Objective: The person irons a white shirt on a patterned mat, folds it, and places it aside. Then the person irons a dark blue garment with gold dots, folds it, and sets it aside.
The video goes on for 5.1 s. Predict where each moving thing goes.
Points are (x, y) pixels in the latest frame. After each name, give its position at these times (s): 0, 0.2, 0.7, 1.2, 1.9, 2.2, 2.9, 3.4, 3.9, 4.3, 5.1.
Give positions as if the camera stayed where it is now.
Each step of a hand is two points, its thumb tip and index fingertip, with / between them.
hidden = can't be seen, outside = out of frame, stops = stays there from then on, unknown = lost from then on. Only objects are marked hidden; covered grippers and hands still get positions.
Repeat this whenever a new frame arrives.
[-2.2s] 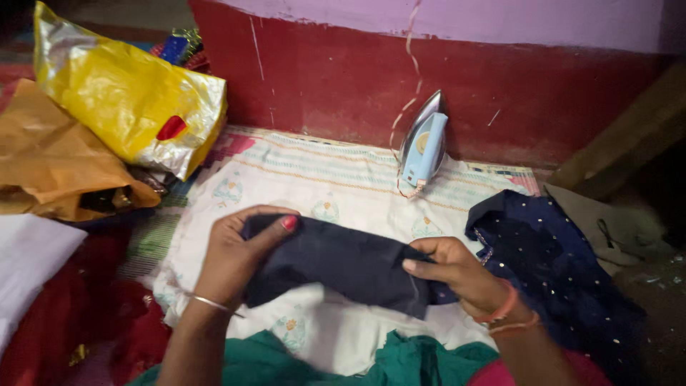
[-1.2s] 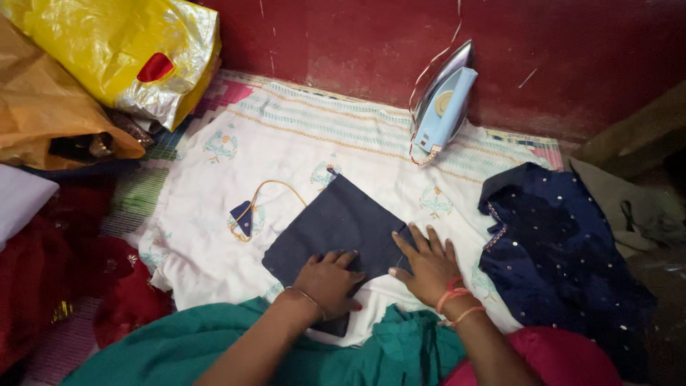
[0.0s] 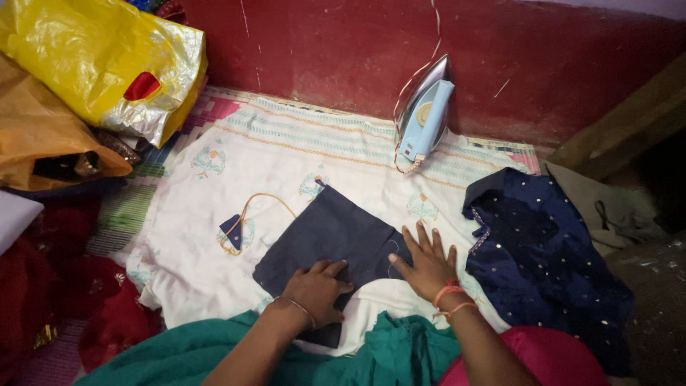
dark blue dotted blouse piece with tassel: (327, 247) (327, 247) (318, 268) (332, 276) (334, 142) (332, 238) (342, 277) (340, 239) (339, 248) (338, 243) (345, 252)
left hand: (339, 321)/(352, 290) (341, 311)/(347, 291) (357, 276)/(361, 238) (344, 257)/(347, 253) (254, 132)/(268, 114) (318, 312)/(327, 300) (324, 293)/(312, 280) (250, 231)/(243, 221) (288, 223)/(283, 244) (275, 211)/(265, 180) (384, 327)/(377, 323)
right hand: (391, 260)/(406, 230) (397, 248)/(401, 222) (378, 260)/(374, 254) (391, 260)/(385, 261) (457, 132)/(452, 124) (448, 256)/(441, 250) (438, 275)/(430, 265) (427, 231)/(433, 207) (392, 256)/(402, 223) (402, 266)/(406, 214) (395, 304)/(387, 284)

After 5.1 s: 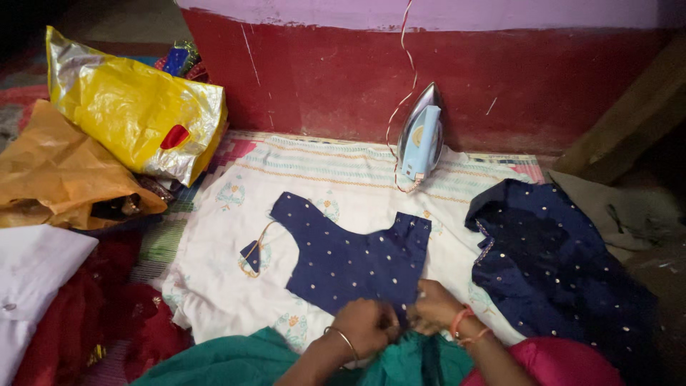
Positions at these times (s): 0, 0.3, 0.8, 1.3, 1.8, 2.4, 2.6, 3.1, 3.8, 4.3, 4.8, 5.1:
dark blue dotted blouse piece with tassel: (354, 266) (360, 270) (357, 273) (350, 253) (334, 254) stops
light blue electric iron: (420, 139) (420, 139) (420, 139) (420, 139) (420, 139) (422, 135) (417, 132) (363, 261) (367, 253) (355, 249) (330, 271) (284, 234)
left hand: (392, 333)/(387, 330) (337, 255)/(330, 246) (293, 219)/(279, 206) (329, 253)/(324, 224) (342, 288)/(340, 261) (301, 244)/(284, 221) (296, 243)/(281, 223) (295, 259)/(281, 232) (307, 277)/(292, 240) (306, 275)/(292, 241) (252, 288)/(243, 268) (235, 257)/(218, 234)
right hand: (407, 315)/(400, 296) (418, 258)/(435, 235) (415, 250)/(421, 220) (383, 280)/(393, 234) (394, 277)/(401, 260) (416, 163)/(428, 148) (409, 166)/(421, 154) (367, 248)/(373, 257) (374, 238)/(378, 248) (360, 242)/(375, 242) (344, 259)/(354, 254) (297, 224)/(310, 219)

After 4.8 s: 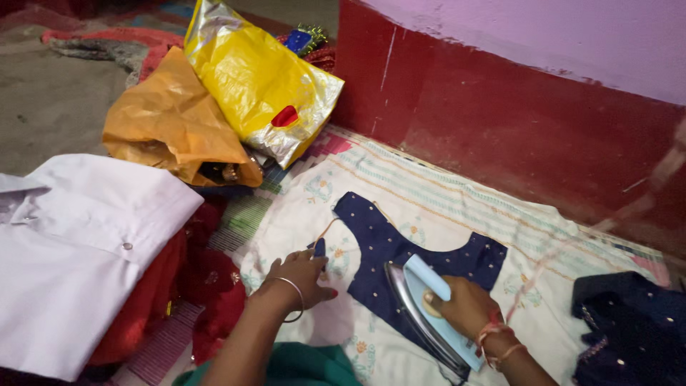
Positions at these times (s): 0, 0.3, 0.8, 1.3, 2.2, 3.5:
light blue electric iron: (431, 313) (386, 255) (354, 226) (370, 253) (375, 260) (365, 249)
left hand: (331, 298)/(322, 271) (322, 260)/(308, 229) (317, 241)/(307, 225) (312, 238)/(301, 230) (296, 229)/(295, 222) (296, 224)/(296, 210)
right hand: (427, 297)/(435, 294) (385, 243)/(396, 241) (356, 216)/(372, 216) (377, 241)/(392, 246) (382, 251)/(396, 252) (381, 241)/(389, 215)

